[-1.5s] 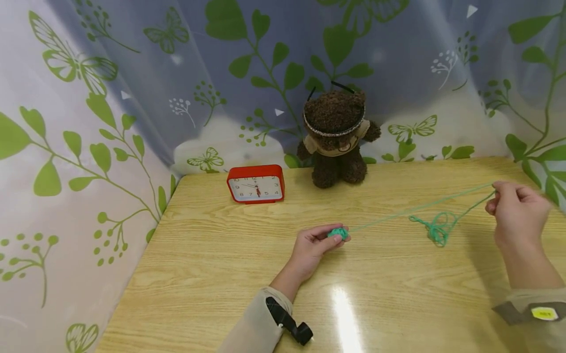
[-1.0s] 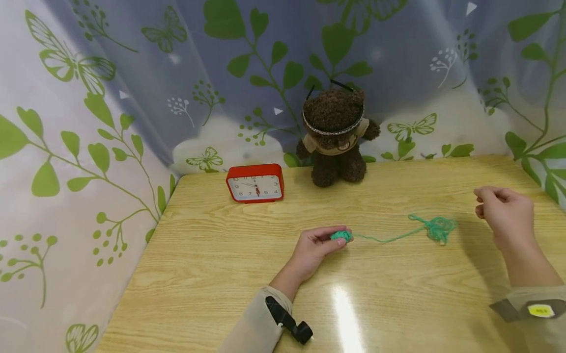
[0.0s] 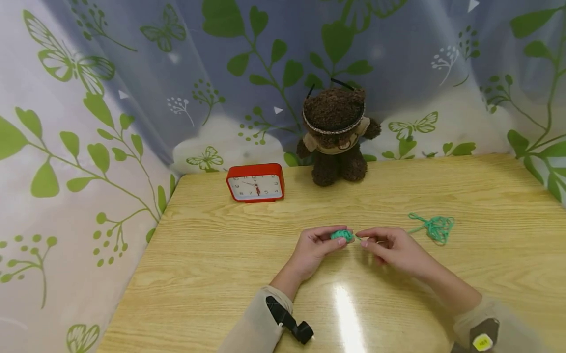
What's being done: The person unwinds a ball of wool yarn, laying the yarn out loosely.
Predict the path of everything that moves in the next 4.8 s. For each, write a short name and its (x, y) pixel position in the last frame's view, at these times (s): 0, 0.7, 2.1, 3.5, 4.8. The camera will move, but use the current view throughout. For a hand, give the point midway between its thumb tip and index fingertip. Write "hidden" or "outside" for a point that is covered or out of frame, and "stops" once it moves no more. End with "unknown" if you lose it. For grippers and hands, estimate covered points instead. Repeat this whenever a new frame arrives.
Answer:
right hand: (356, 237) (367, 227) (408, 202) (435, 191) (458, 182)

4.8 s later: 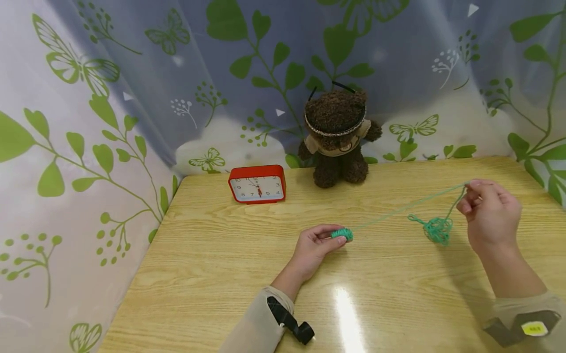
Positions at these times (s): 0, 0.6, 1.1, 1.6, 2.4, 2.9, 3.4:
right hand: (459, 183) (476, 187) (470, 194) (424, 193) (361, 239) (366, 241) (386, 219)

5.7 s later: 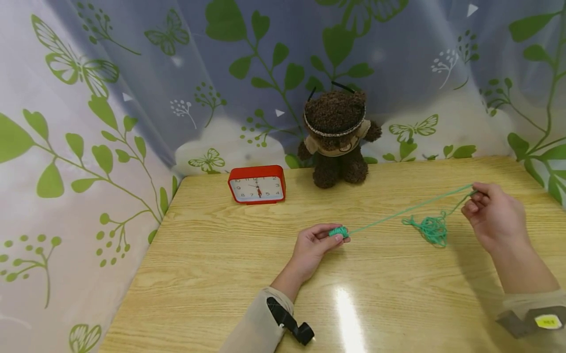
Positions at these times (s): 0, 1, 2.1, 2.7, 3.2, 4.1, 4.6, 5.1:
right hand: (466, 186) (441, 193) (357, 241) (370, 226) (375, 222) (383, 218) (388, 215) (396, 210)

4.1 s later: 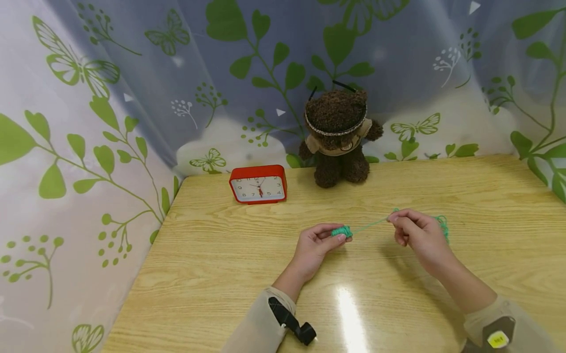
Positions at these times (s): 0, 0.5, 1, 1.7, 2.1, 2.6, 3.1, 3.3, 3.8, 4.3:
right hand: (385, 217) (390, 214) (398, 209) (411, 202) (420, 198) (435, 191) (449, 187) (454, 186) (466, 188) (470, 189)

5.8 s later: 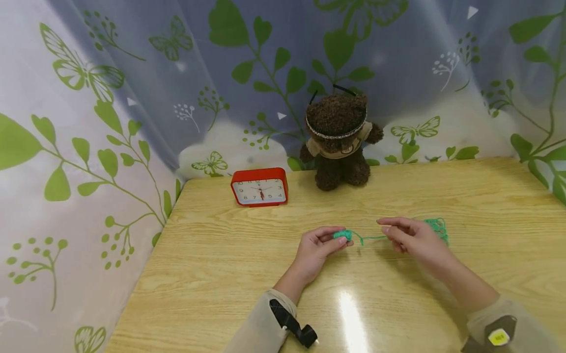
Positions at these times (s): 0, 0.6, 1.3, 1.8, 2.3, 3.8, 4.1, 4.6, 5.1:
right hand: (375, 222) (359, 243) (356, 246) (371, 230) (378, 220) (407, 203) (409, 202) (416, 201) (416, 202)

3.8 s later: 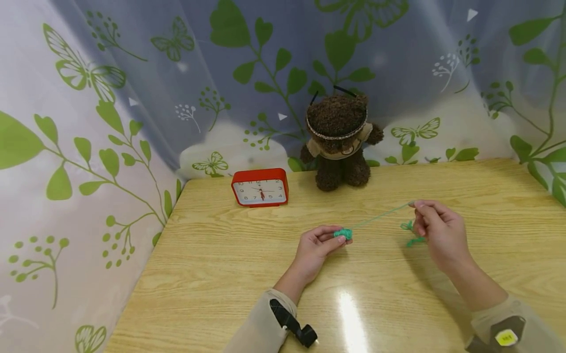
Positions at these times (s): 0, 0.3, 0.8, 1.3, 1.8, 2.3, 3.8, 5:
right hand: (406, 203) (409, 202) (416, 202) (416, 202) (420, 201) (427, 197) (451, 188) (484, 184)

